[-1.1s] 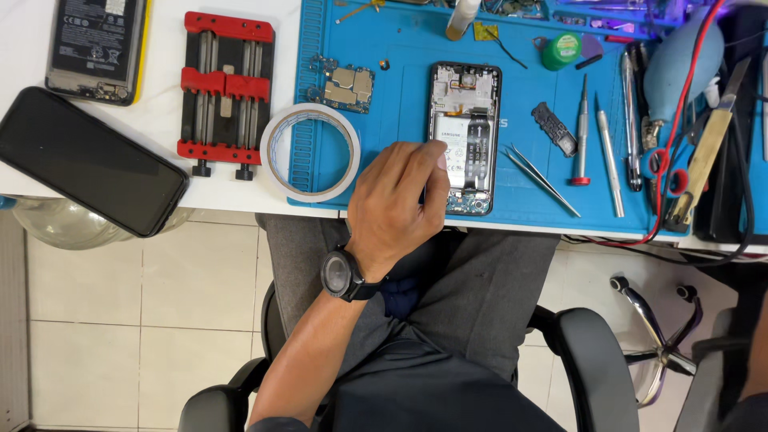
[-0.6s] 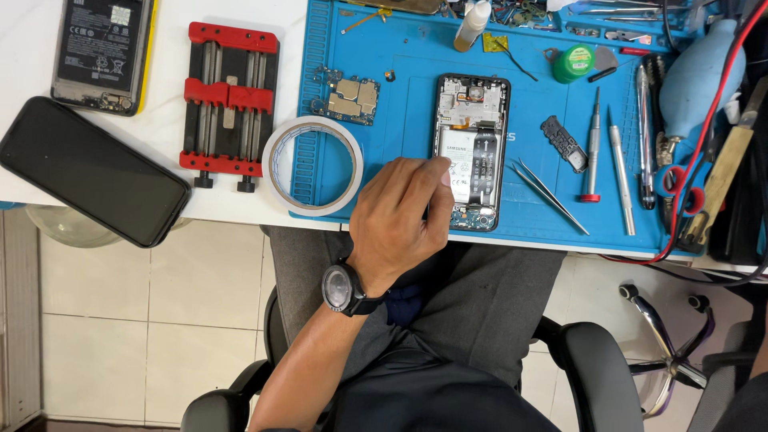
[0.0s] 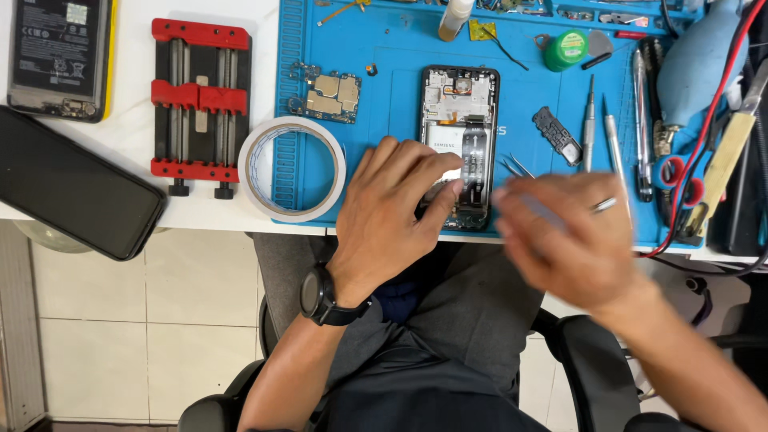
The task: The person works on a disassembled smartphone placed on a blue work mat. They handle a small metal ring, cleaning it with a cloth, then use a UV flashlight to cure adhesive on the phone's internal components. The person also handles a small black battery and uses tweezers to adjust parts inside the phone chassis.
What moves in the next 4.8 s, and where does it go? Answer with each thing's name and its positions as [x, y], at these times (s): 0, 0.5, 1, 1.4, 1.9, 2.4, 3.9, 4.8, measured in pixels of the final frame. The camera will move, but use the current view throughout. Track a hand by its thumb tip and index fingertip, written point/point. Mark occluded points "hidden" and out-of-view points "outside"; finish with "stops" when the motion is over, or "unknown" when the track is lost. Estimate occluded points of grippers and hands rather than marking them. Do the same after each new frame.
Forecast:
left hand: [457, 180]/[458, 168] [455, 185]/[476, 175] [444, 185]/[478, 174] [444, 191]/[481, 174] [454, 183]/[472, 171] [456, 190]/[473, 171] [456, 199]/[474, 172] [455, 193]/[477, 172]
right hand: [502, 222]/[498, 198] [476, 232]/[469, 211] [479, 236]/[472, 211] [477, 238]/[469, 213] [495, 213]/[489, 200] [469, 212]/[471, 203] [475, 205]/[476, 206] [473, 216]/[467, 206]

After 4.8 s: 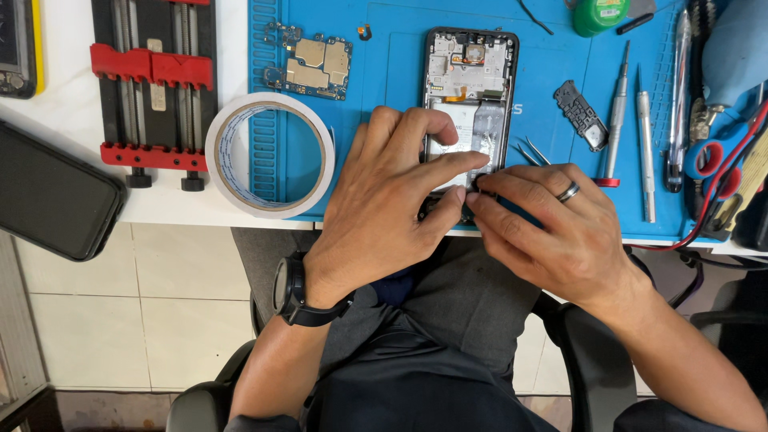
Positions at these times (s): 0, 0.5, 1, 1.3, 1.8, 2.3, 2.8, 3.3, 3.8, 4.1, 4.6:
left hand: [458, 185]/[484, 160] [440, 175]/[484, 160] [473, 166]/[483, 148] [476, 168]/[481, 152] [478, 167]/[479, 158] [478, 167]/[482, 156] [480, 168]/[482, 157] [479, 171]/[483, 157] [473, 164]/[484, 156] [469, 164]/[477, 153] [434, 188]/[472, 182]
right hand: [477, 210]/[471, 199] [474, 241]/[473, 204] [483, 238]/[477, 203] [482, 238]/[476, 203] [481, 239]/[475, 205] [476, 240]/[475, 203] [475, 234]/[474, 204] [486, 226]/[477, 204] [487, 222]/[474, 205] [480, 223]/[469, 203] [554, 207]/[538, 186]

